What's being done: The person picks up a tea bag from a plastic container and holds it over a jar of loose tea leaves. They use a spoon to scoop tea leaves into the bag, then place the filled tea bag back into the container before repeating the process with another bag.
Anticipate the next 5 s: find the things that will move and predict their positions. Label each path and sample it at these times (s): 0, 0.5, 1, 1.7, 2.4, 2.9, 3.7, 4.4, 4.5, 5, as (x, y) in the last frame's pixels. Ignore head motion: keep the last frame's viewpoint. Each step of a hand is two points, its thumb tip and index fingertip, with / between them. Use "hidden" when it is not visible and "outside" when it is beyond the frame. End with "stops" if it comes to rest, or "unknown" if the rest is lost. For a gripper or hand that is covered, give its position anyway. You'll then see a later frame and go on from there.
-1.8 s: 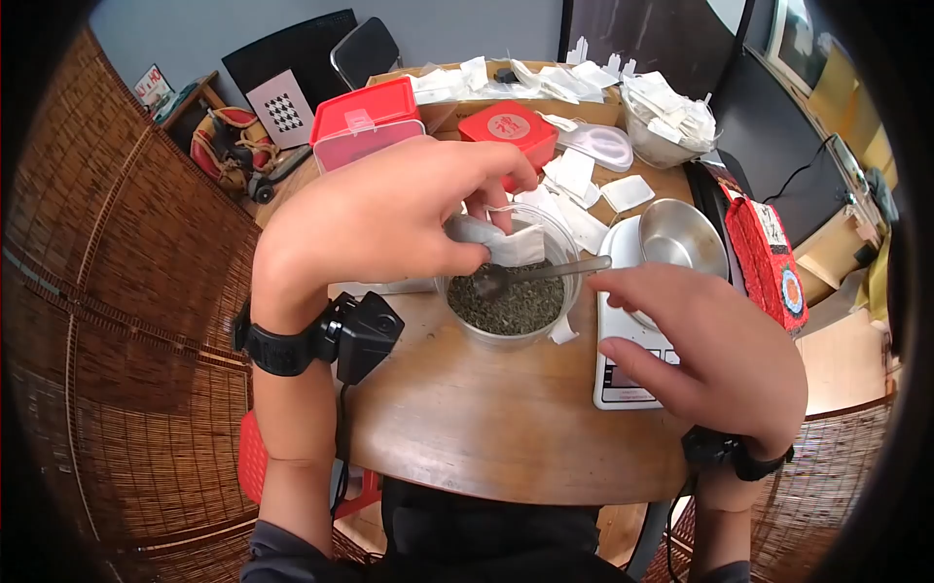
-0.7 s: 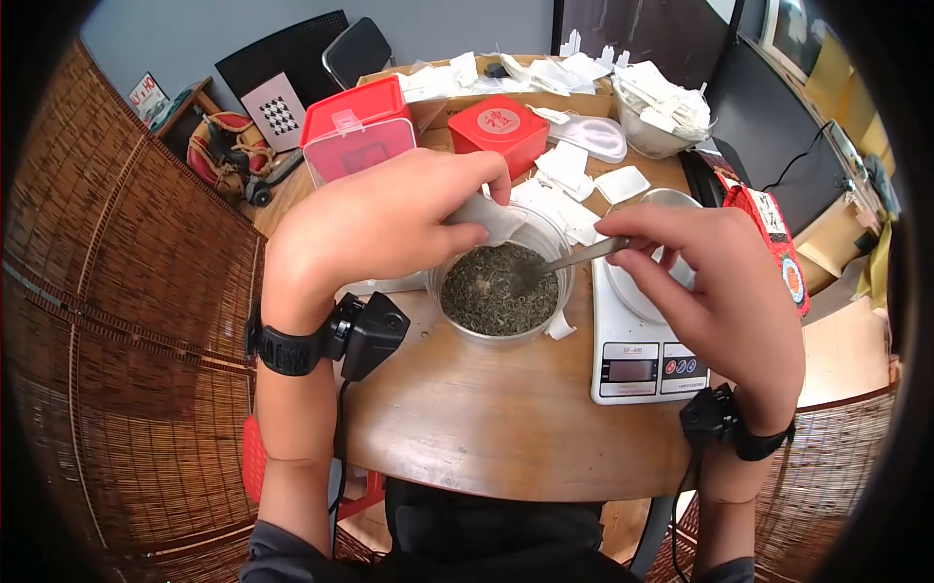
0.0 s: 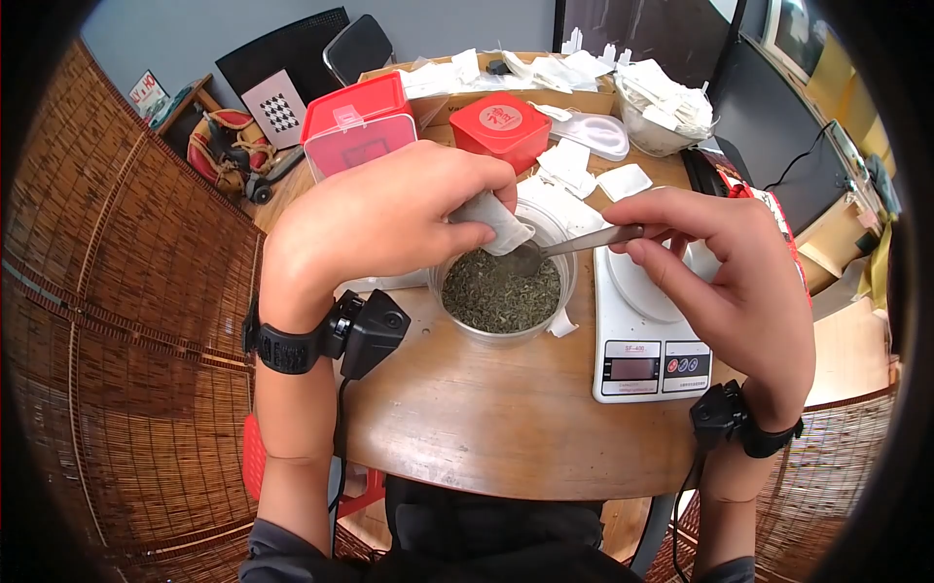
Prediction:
metal spoon: (574, 245) (572, 247) (572, 251) (573, 253) (573, 252) (575, 252) (558, 252) (500, 299) stops
white drawstring tea bag: (493, 223) (493, 225) (491, 228) (488, 228) (486, 230) (494, 228) (500, 231) (551, 234) (551, 239) (549, 229)
left hand: (487, 241)/(502, 201) (484, 241)/(501, 201) (484, 238)/(501, 197) (478, 235)/(494, 201) (471, 230)/(489, 203) (479, 232)/(495, 198) (487, 226)/(491, 204) (499, 228)/(529, 193) (509, 235)/(535, 203) (521, 234)/(538, 197)
right hand: (645, 245)/(619, 213) (643, 248)/(616, 216) (642, 249)/(616, 217) (639, 249)/(615, 221) (639, 253)/(618, 226) (635, 255)/(614, 229) (610, 268)/(601, 239) (592, 244)/(599, 233) (586, 245)/(594, 234) (596, 258)/(570, 165)

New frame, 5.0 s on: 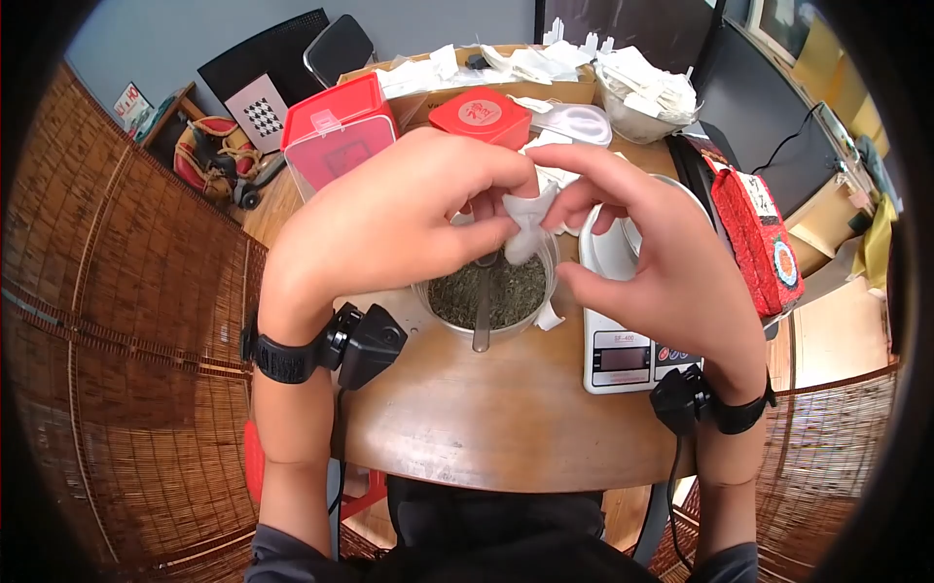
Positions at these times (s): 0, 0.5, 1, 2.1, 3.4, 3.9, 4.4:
white drawstring tea bag: (527, 224) (532, 240) (538, 208) (534, 209) hidden hidden hidden
white drawstring tea bag: hidden hidden hidden hidden (394, 224) (394, 210) (416, 195)
left hand: (499, 231)/(515, 193) (507, 230)/(514, 201) (517, 197)/(515, 169) (518, 191)/(528, 158) (371, 240)/(377, 203) (374, 230)/(371, 192) (392, 215)/(406, 177)
right hand: (577, 252)/(544, 159) (571, 241)/(564, 195) (573, 203)/(583, 179) (575, 200)/(579, 180) (577, 207)/(575, 184) (574, 209)/(569, 197) (566, 227)/(563, 220)

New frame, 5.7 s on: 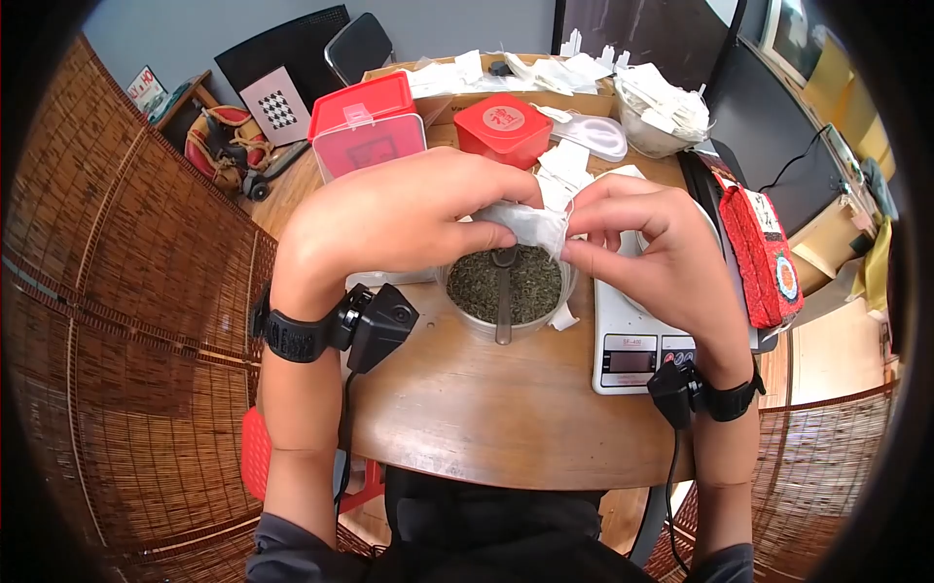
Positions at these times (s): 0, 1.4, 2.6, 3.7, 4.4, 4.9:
white drawstring tea bag: (522, 226) (486, 205) (488, 213) (492, 218) (499, 219) (502, 216)
left hand: (504, 243)/(527, 207) (462, 223)/(489, 188) (464, 233)/(490, 189) (466, 227)/(490, 191) (476, 226)/(496, 189) (479, 222)/(498, 186)
right hand: (568, 246)/(560, 230) (581, 219)/(573, 189) (577, 282)/(571, 246) (573, 296)/(568, 245) stops

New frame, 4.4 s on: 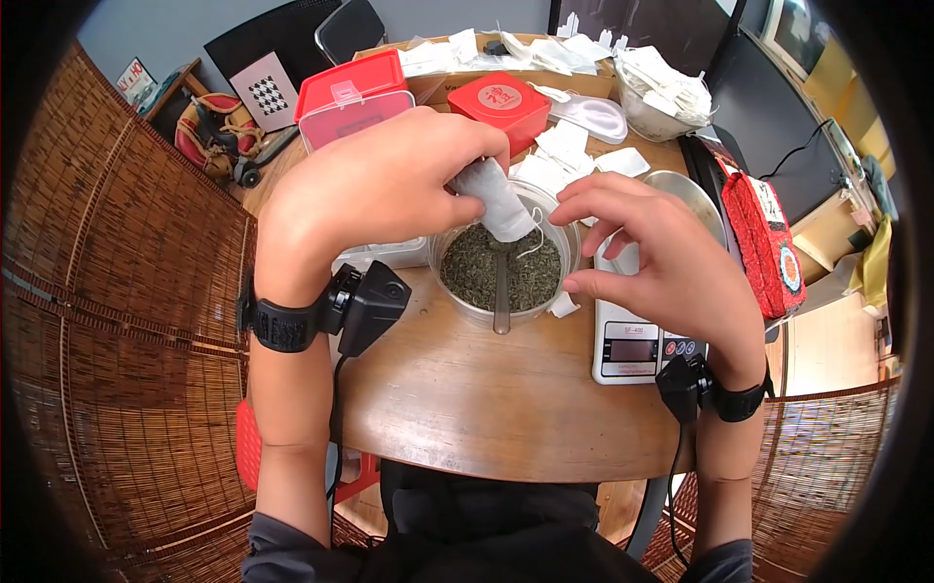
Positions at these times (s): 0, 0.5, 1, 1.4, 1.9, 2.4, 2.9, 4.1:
white drawstring tea bag: (496, 200) (499, 197) (500, 201) (501, 206) (502, 210) (507, 211) (523, 209) (532, 216)
left hand: (471, 207)/(493, 167) (474, 203)/(495, 164) (478, 205)/(490, 164) (478, 208)/(493, 169) (478, 211)/(494, 173) (485, 209)/(505, 168) (503, 205)/(519, 170) (506, 208)/(532, 180)
right hand: (576, 283)/(571, 229) (576, 283)/(571, 230) (577, 284)/(572, 231) (576, 284)/(571, 230) (576, 284)/(572, 235) (575, 285)/(572, 234) (574, 286)/(572, 235) (566, 213)/(574, 203)

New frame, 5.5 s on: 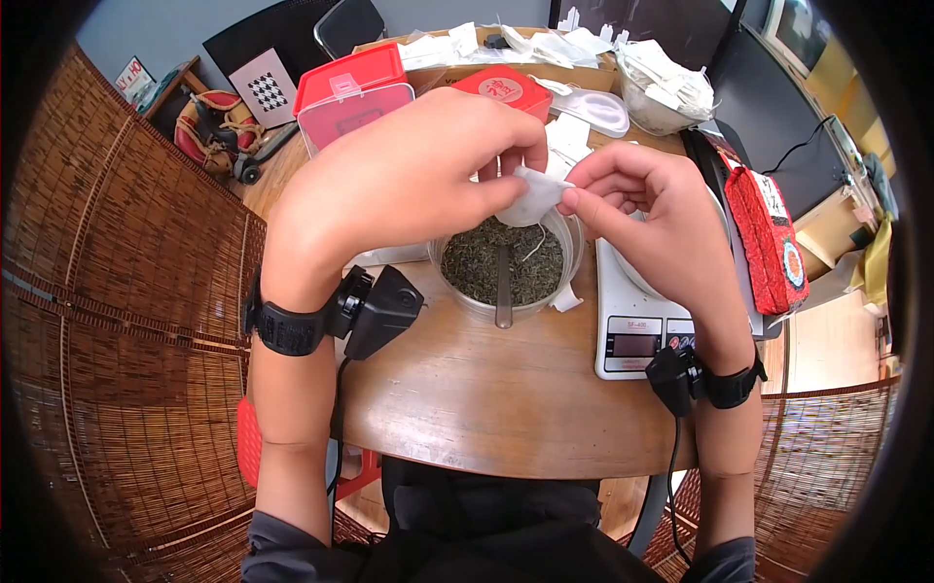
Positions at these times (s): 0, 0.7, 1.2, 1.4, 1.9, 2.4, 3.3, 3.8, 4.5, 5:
white drawstring tea bag: (531, 197) (536, 199) (535, 203) (545, 182) (601, 123) hidden hidden hidden hidden hidden
white drawstring tea bag: hidden hidden hidden hidden (389, 195) (389, 195) (389, 195) (394, 196) (473, 159) (525, 202)
left hand: (513, 188)/(527, 163) (517, 205)/(533, 166) (521, 203)/(531, 172) (526, 178)/(525, 155) (444, 134)/(432, 127) (416, 139)/(406, 137) (365, 193)/(369, 174) (370, 195)/(371, 179) (438, 169)/(435, 147) (482, 207)/(478, 183)

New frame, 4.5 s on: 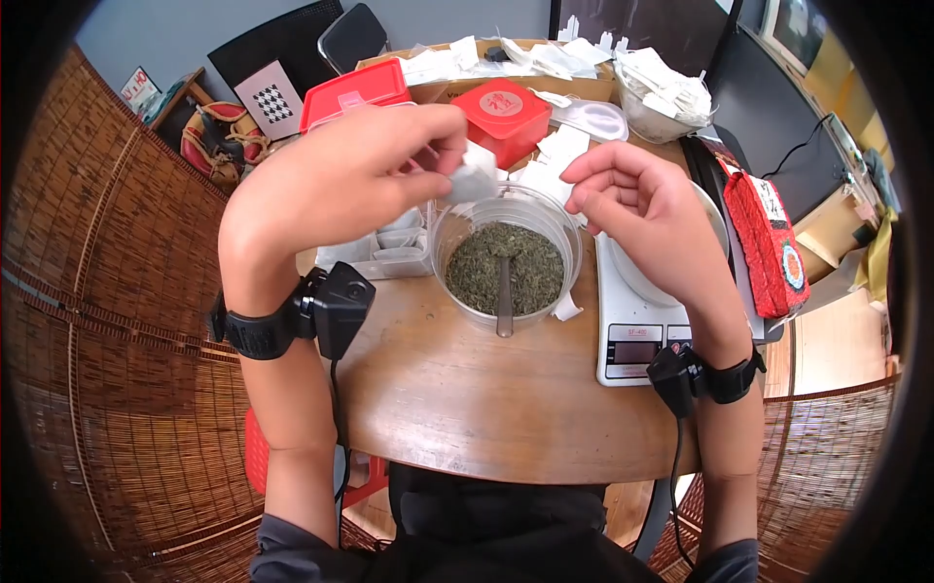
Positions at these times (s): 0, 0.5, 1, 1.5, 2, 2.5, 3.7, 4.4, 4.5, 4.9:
white drawstring tea bag: (470, 181) (519, 219) (523, 213) (525, 215) (528, 214) (526, 221) (514, 183) (461, 202) stops
left hand: (440, 186)/(437, 165) (482, 222)/(478, 199) (475, 211)/(472, 191) (481, 211)/(477, 193) (483, 214)/(476, 193) (486, 216)/(482, 196) (481, 210)/(517, 170) (430, 214)/(460, 184) (432, 211)/(461, 181) (446, 217)/(468, 181)
right hand: (576, 196)/(568, 182) (550, 238)/(557, 201) (551, 236)/(563, 204) (569, 216)/(573, 200) (576, 198)/(588, 192) (568, 225)/(558, 214) (565, 213)/(565, 185) (579, 190)/(567, 179) stops

